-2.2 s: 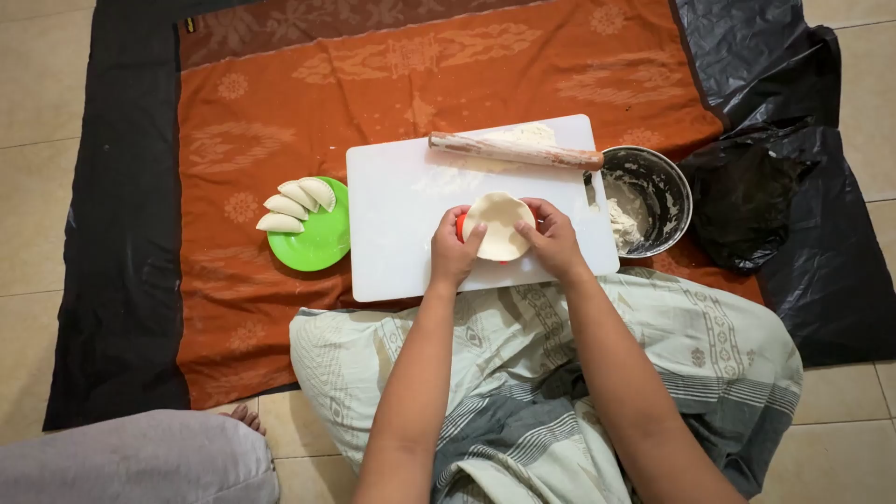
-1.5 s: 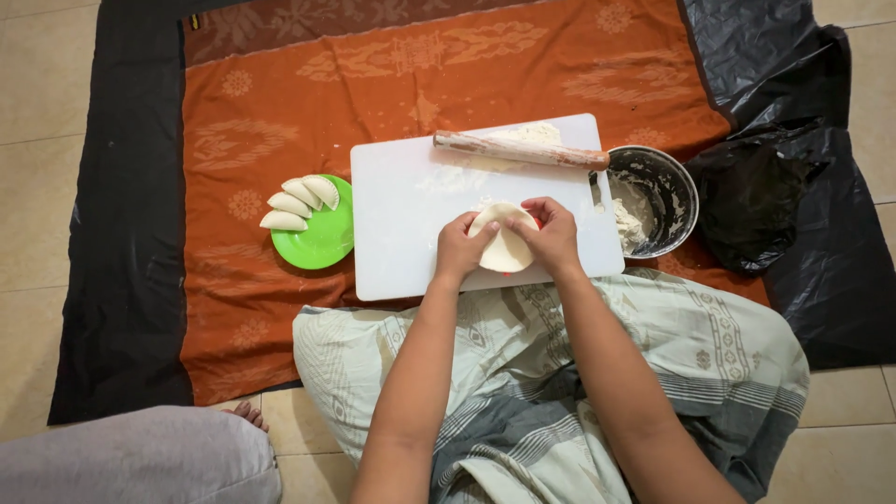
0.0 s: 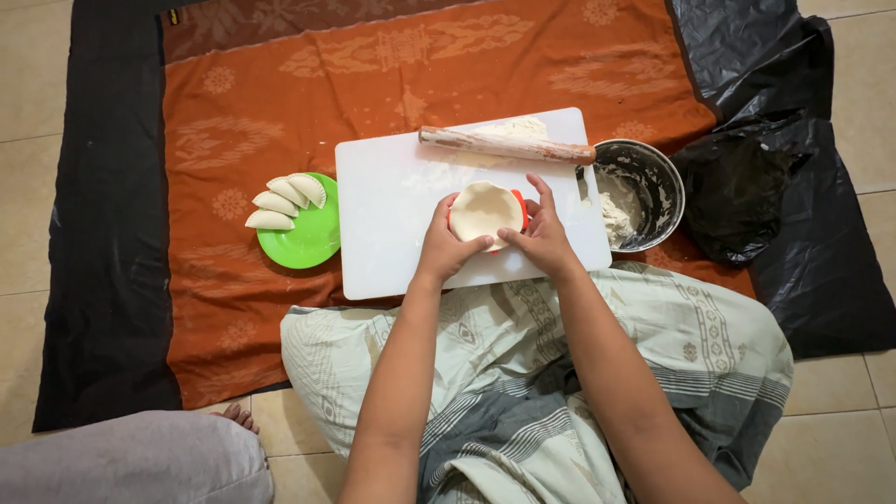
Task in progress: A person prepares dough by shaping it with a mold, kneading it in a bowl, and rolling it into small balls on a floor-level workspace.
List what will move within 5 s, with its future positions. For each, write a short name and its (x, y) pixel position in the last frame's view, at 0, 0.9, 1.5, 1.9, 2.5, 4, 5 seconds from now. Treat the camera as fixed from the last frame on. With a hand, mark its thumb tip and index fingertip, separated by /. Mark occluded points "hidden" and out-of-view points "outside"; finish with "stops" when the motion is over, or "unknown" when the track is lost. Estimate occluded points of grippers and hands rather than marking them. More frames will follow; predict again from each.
left hand: (496, 238)/(464, 192) (473, 226)/(464, 202) (486, 222)/(471, 210) (477, 217)/(453, 199) (454, 213)/(447, 196) (505, 253)/(480, 215) (504, 257)/(484, 216)
right hand: (501, 234)/(532, 174) (510, 221)/(523, 187) (492, 224)/(507, 197) (510, 223)/(525, 186) (516, 220)/(529, 182) (539, 179)/(510, 214) (499, 214)/(497, 187)

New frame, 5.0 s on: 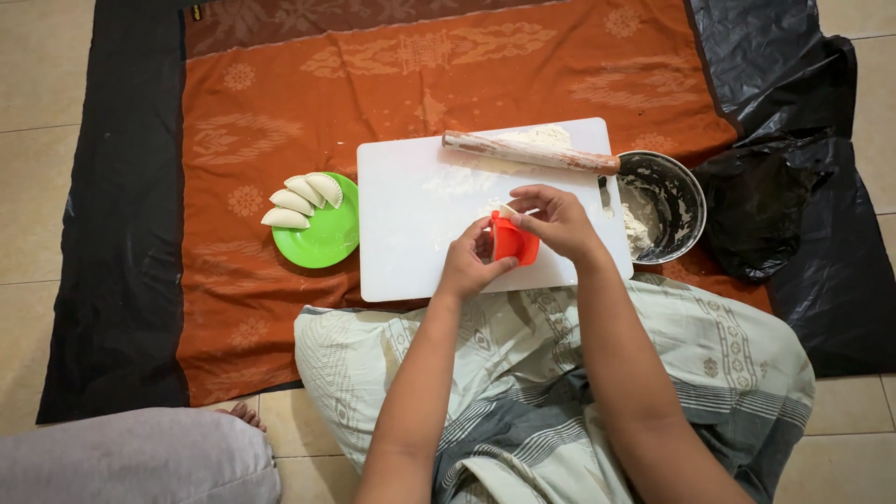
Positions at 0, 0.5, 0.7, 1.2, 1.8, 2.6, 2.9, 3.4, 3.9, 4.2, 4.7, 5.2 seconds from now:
red dumpling mold: (512, 239) (468, 221) (458, 219) (459, 221) (467, 227) (462, 231) (461, 233) (463, 237) (487, 220) (486, 223) (497, 223) (471, 214)
dumpling dough wrapper: (507, 213) hidden hidden hidden hidden hidden hidden hidden hidden (471, 226) (468, 220) (403, 226)
strip of dough trimmings: hidden (511, 222) (496, 223) (498, 233) (505, 235) (529, 214) stops
left hand: (517, 265)/(498, 223) (489, 237)/(460, 209) (472, 228)/(448, 208) (472, 234)/(451, 209) (483, 247)/(459, 216) (465, 233)/(453, 208) (457, 231)/(450, 206) (460, 244)/(453, 211) (502, 237)/(456, 206) (458, 226)/(431, 211) (481, 225)/(462, 211) (413, 221)/(394, 209)
right hand: (514, 222)/(513, 195) (517, 218)/(521, 196) (506, 226)/(502, 213) (487, 244)/(491, 224) (494, 246)/(498, 227) (558, 234)/(539, 203) (544, 216)/(536, 205) (499, 236)/(493, 222) (497, 236)/(501, 241) (516, 227)/(514, 230) (514, 234)/(515, 233) (498, 221)/(504, 210)

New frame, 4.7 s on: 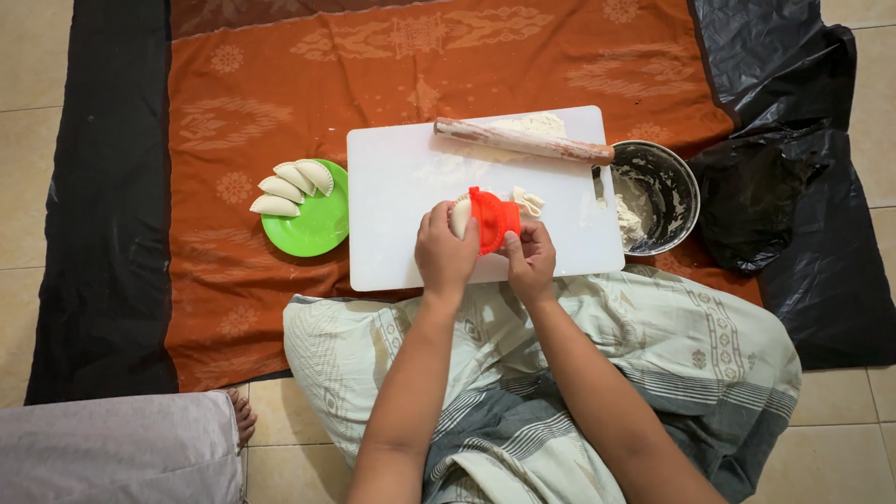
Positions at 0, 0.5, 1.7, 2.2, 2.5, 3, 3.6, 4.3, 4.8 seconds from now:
red dumpling mold: (490, 220) (466, 210) (449, 229) (450, 228) (392, 182) (370, 151) (377, 162) stops
dumpling dough wrapper: (461, 214) (394, 220) (323, 183) (322, 172) (322, 172) (322, 172) (322, 172) (322, 172) hidden
steel mixing bowl: (644, 197) (644, 197) (644, 197) (644, 197) (644, 197) (644, 197) (644, 197) (650, 217) (672, 229)
left hand: (474, 221)/(454, 205) (404, 215)/(384, 203) (321, 193)/(309, 185) (429, 214)/(423, 179) (375, 172)/(367, 162) (372, 163)/(348, 148) (555, 227)/(542, 196) (540, 221)/(531, 199) (647, 179)/(645, 174)
right hand: (508, 230)/(508, 229) (492, 216)/(498, 204) (474, 235)/(478, 223) (480, 227)/(481, 217) (516, 217)/(515, 207) (671, 171)/(677, 168) (598, 201)/(609, 192) (600, 226)/(603, 212) (606, 229)/(612, 220)

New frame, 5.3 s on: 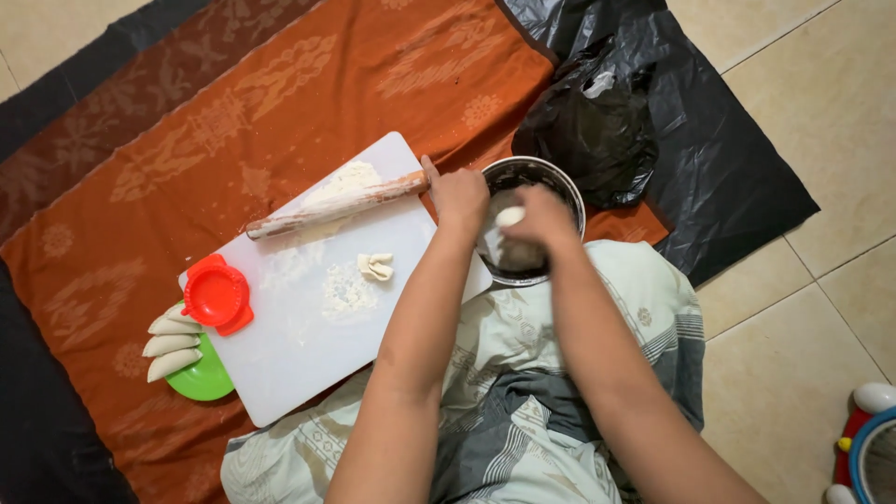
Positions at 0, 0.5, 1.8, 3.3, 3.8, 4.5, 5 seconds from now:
large lump of dough: (511, 220) (508, 223) (526, 199) (503, 208) stops
left hand: (464, 187)/(468, 194) (464, 181)/(469, 190) (468, 185)/(471, 194) (469, 184)/(473, 192) (475, 182)/(473, 191) (493, 189)/(472, 193) (497, 190)/(467, 188)
right hand: (501, 230)/(516, 206) (493, 237)/(503, 205) (495, 225)/(493, 222) (516, 200)/(514, 184) (512, 191)/(521, 181) (498, 205)/(509, 189) (510, 194)/(510, 176)

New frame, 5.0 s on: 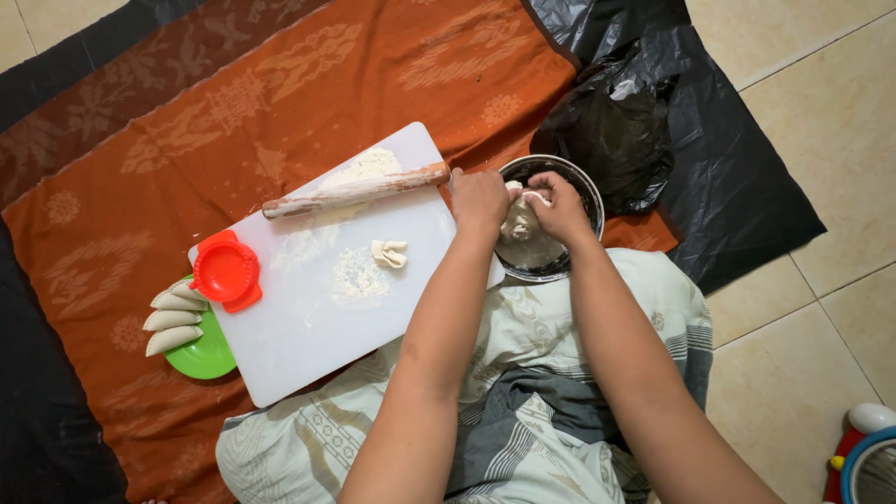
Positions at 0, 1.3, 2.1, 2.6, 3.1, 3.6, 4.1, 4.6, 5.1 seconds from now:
left hand: (517, 193)/(487, 190) (509, 187)/(484, 187) (476, 183)/(475, 194) (492, 190)/(478, 196) (486, 190)/(476, 197) (497, 187)/(487, 180) (488, 181)/(490, 183) (498, 190)/(497, 174) (523, 215)/(513, 196)
right hand: (530, 199)/(530, 181) (523, 219)/(523, 205) (535, 226)/(529, 219) (526, 228)/(521, 221) (553, 223)/(554, 215) (546, 219)/(548, 205) (541, 227)/(543, 197) (535, 220)/(536, 189) (531, 199)/(538, 188)

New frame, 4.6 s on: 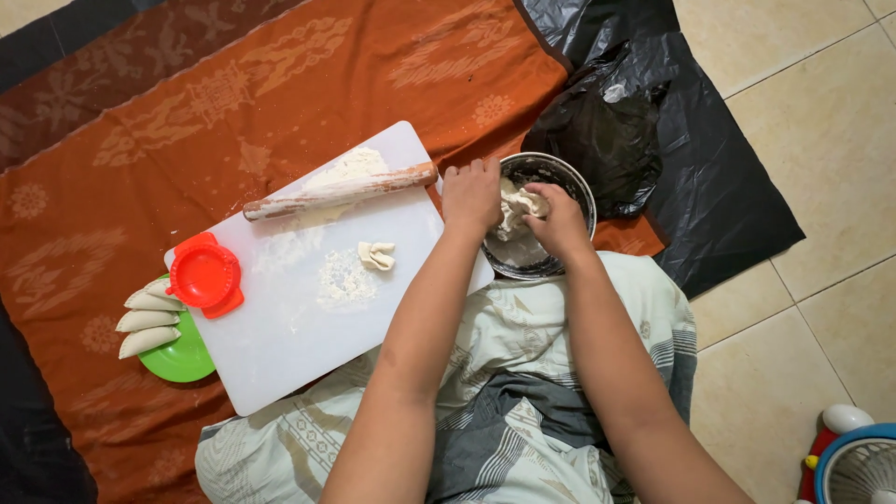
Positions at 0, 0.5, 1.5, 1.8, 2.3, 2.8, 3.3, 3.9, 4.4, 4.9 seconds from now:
small piece of dough: hidden (527, 202) (523, 200) (522, 205) (531, 194) (530, 196) (532, 184) (478, 210) (383, 228) (342, 329)
left hand: (489, 191)/(488, 174) (514, 216)/(503, 196) (506, 210)/(499, 200) (502, 201)/(496, 197) (501, 204)/(497, 197) (501, 210)/(497, 196) (496, 197)/(494, 197) (335, 269)/(335, 268) (320, 293)/(316, 287) (312, 307)/(347, 312)
right hand: (526, 222)/(527, 190) (522, 201)/(528, 189) (530, 206)/(530, 189) (517, 212)/(517, 198) (522, 192)/(528, 178) (540, 179)/(549, 168) (530, 186)/(537, 162) (473, 213)/(478, 187) (392, 231)/(381, 223) (360, 340)/(337, 315)

